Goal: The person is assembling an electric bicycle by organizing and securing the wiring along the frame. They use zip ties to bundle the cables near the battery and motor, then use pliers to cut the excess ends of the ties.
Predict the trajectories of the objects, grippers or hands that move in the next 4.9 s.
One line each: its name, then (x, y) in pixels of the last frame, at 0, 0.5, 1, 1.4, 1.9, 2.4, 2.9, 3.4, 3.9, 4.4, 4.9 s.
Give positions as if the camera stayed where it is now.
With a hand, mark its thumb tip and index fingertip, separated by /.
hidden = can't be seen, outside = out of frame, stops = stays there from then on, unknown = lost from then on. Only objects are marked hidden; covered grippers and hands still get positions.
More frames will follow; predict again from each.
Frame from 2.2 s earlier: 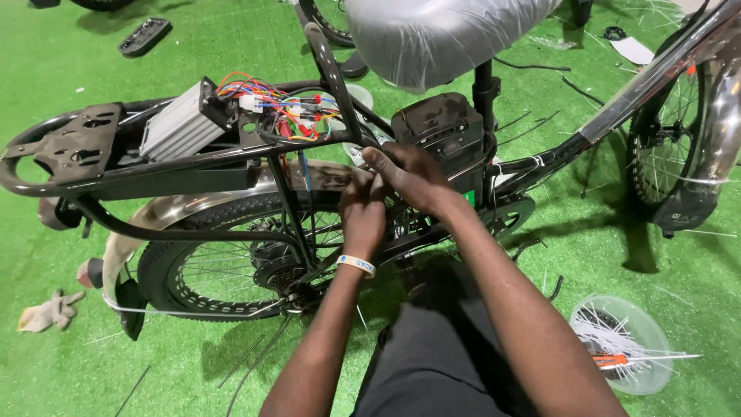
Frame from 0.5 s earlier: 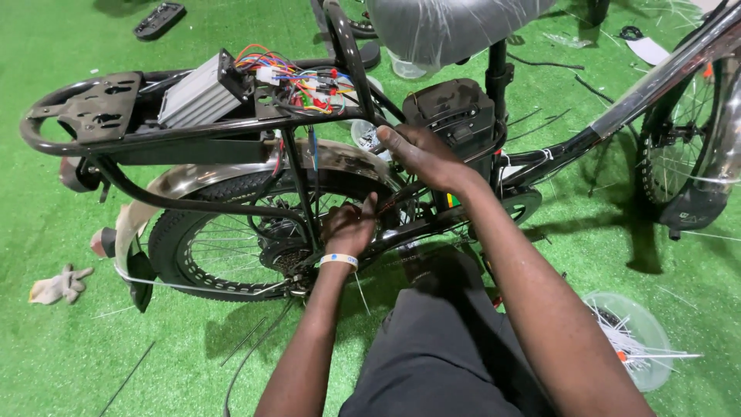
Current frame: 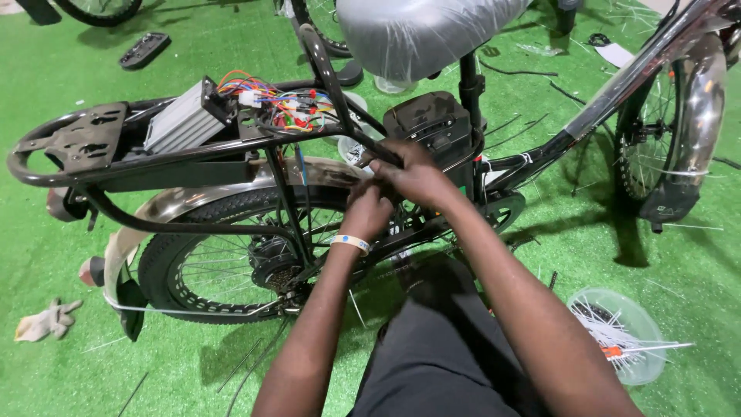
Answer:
black cable bundle: (386, 188) (410, 186) (399, 199) (399, 197) (404, 203) (405, 204) (401, 205) (400, 191) (395, 190) (390, 188) (388, 191)
left hand: (388, 195)/(382, 195) (400, 193)/(398, 195) (380, 177)/(385, 171) (389, 178)/(386, 180) (396, 185)/(390, 194) (395, 177)/(388, 190) (380, 188)/(383, 199) (383, 165)/(380, 156) (370, 147)/(365, 151) (372, 146)/(374, 163) (359, 175)/(352, 166)
right hand: (373, 171)/(375, 165) (428, 167)/(426, 144) (428, 218)/(428, 209) (394, 223)/(412, 213) (410, 221)/(424, 233) (413, 227)/(421, 227) (421, 225)/(422, 223) (411, 208)/(417, 224) (416, 210)/(411, 213) (408, 210)/(411, 220) (425, 210)/(421, 203)

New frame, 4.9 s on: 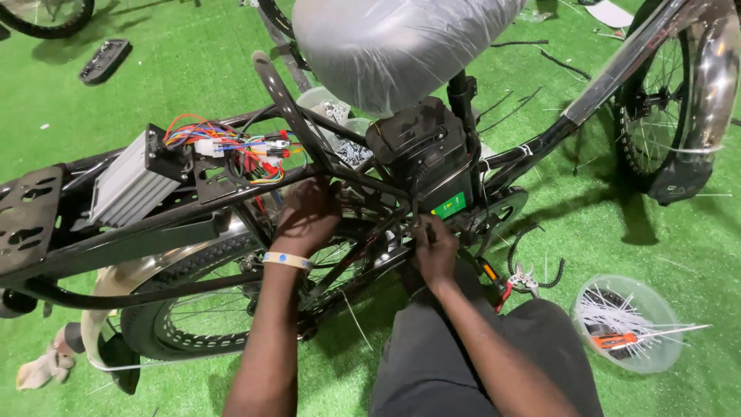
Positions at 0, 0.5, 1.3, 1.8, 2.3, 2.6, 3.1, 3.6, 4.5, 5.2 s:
black cable bundle: (376, 213) (394, 218) (413, 209) (413, 209) (399, 203) (394, 201) (393, 202) (395, 206) (394, 213) (392, 202)
left hand: (341, 204)/(334, 193) (351, 193)/(347, 198) (373, 165)/(366, 172) (368, 159)/(368, 167) (358, 150)/(366, 146) (368, 163)/(386, 159) (352, 169)/(353, 155) (354, 173)/(356, 167) (369, 217)/(359, 187) (331, 131)/(349, 131)
right hand: (418, 227)/(413, 220) (447, 220)/(448, 219) (457, 218)/(459, 216) (459, 221)/(456, 215) (424, 233)/(420, 225) (414, 235)/(417, 232) (429, 227)/(429, 222) (432, 216)/(433, 212) (426, 225)/(420, 235) (418, 232)/(412, 222)

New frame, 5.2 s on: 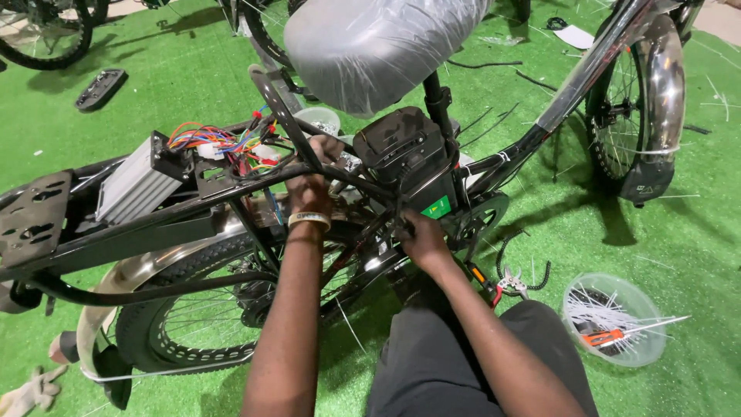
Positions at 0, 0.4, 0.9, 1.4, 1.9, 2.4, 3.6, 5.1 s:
black cable bundle: (376, 206) (378, 216) (393, 229) (404, 220) (402, 227) (400, 231) (395, 244) (386, 251)
left hand: (316, 139)/(333, 139) (307, 173)/(305, 150) (343, 241)/(340, 227) (409, 254)/(398, 229) (382, 250)/(386, 256) (419, 235)/(404, 235) (384, 249)/(379, 256) (380, 271)/(373, 270)
right hand: (402, 235)/(396, 226) (412, 226)/(406, 219) (413, 223)/(413, 216) (410, 224)/(412, 217) (419, 229)/(415, 219) (407, 246)/(407, 239) (419, 246)/(421, 234) (393, 245)/(388, 242)

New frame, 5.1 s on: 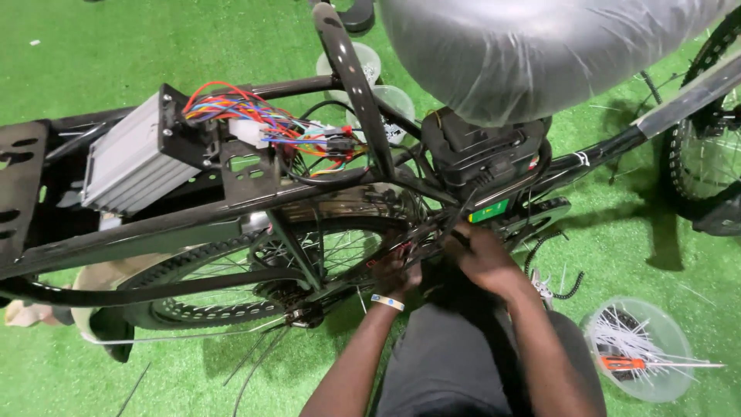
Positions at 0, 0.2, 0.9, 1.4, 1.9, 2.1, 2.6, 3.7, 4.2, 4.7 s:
black cable bundle: (426, 241) (429, 240) (437, 251) (436, 221) (439, 204) (435, 205) (441, 209) (459, 240) (447, 236) (442, 232)
left hand: (410, 255)/(403, 251) (425, 249)/(416, 249) (464, 258)/(441, 241) (405, 230)/(398, 222) (393, 165)/(371, 144) (395, 150)/(370, 135) (385, 146)/(369, 150) (464, 285)/(464, 282) (450, 242)/(446, 243) (460, 242)/(457, 234)
right hand: (445, 246)/(437, 239) (438, 246)/(435, 249) (444, 259)/(441, 249) (460, 228)/(455, 229) (460, 224)/(453, 226) (458, 223)/(452, 225) (457, 223)/(449, 228) (467, 221)/(457, 224) (454, 274)/(468, 252) (531, 275)/(531, 269)

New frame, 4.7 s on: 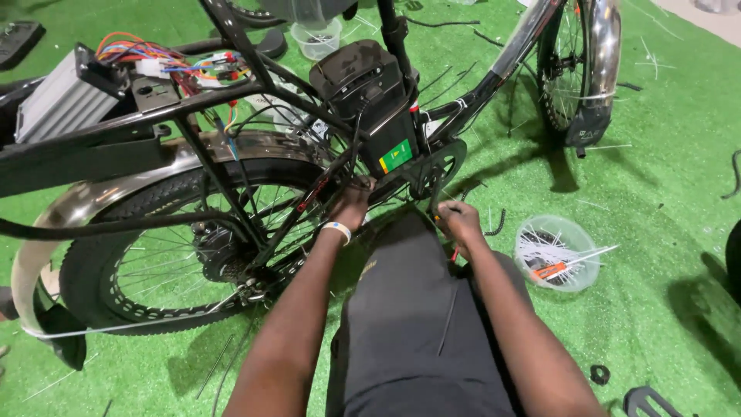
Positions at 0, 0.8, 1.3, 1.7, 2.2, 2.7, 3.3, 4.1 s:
long black spiral cable wrap: (438, 203) (434, 276) (423, 272) (420, 289) (419, 283) (401, 303) (399, 302) (403, 272)
left hand: (369, 191)/(369, 188) (373, 187)/(368, 192) (372, 197)/(367, 198) (367, 193)/(373, 182) (368, 193)/(373, 182) (367, 194)/(372, 185) (369, 198)/(373, 189) (366, 193)/(356, 202)
right hand: (440, 209)/(440, 206) (389, 226)/(387, 219) (394, 213)/(399, 209) (397, 220)/(393, 222) (395, 210)/(393, 213) (403, 212)/(394, 203) (404, 210)/(395, 202) (411, 210)/(397, 209)

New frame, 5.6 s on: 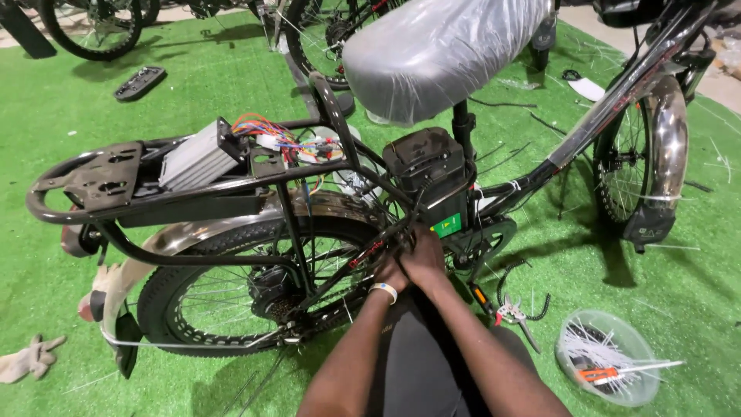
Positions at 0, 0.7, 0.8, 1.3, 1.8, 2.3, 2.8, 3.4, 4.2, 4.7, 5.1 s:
black cable bundle: (405, 237) (411, 238) (409, 240) (419, 242) (418, 252) (411, 242) (395, 244) (392, 246) (402, 245) (401, 241) (400, 239)
white zip tie: hidden hidden hidden hidden hidden hidden (531, 231) (433, 229) (416, 243) (408, 245) (406, 238)
left hand: (401, 246)/(402, 253) (422, 233)/(411, 244) (423, 236)/(413, 249) (431, 245)/(427, 260) (437, 255)/(429, 257) (437, 240)/(417, 246) (420, 243)/(406, 247) (414, 248)/(404, 253) (402, 254)/(401, 257) (408, 252)/(408, 252) (408, 253)/(408, 248)
right hand: (401, 242)/(406, 236) (460, 255)/(464, 248) (462, 255)/(466, 248) (473, 249)/(482, 243) (566, 294)/(566, 292) (564, 314)/(563, 318) (548, 228)/(535, 231) (458, 225)/(447, 237) (420, 224)/(417, 233) (407, 262)/(414, 255) (403, 246)/(406, 237)

